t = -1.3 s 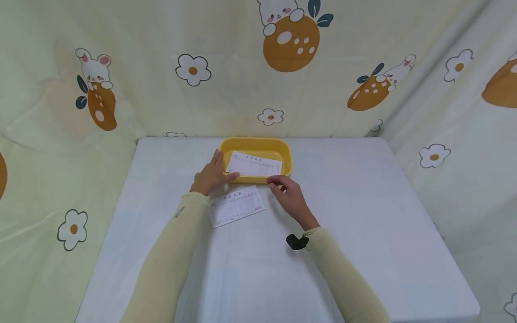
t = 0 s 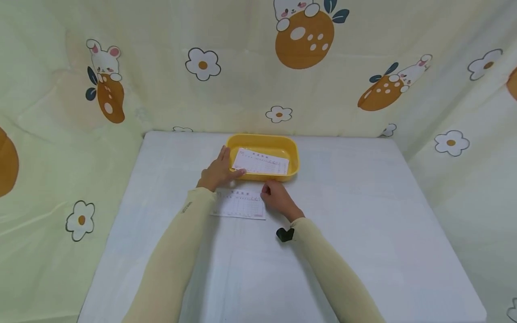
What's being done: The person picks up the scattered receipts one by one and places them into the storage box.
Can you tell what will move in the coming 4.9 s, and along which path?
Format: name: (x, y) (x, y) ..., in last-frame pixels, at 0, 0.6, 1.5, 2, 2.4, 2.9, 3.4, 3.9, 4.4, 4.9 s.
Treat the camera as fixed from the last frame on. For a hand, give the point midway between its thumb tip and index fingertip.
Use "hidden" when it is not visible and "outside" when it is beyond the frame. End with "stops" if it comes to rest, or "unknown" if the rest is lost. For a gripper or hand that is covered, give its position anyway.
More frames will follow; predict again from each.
white paper receipt: (239, 203) (243, 204) (272, 193) (275, 160) (270, 139) (263, 129) (260, 136) (262, 150) (262, 163) (262, 163)
right hand: (270, 193) (275, 194) (307, 182) (308, 149) (302, 127) (293, 117) (289, 125) (287, 131) (287, 133) (290, 138)

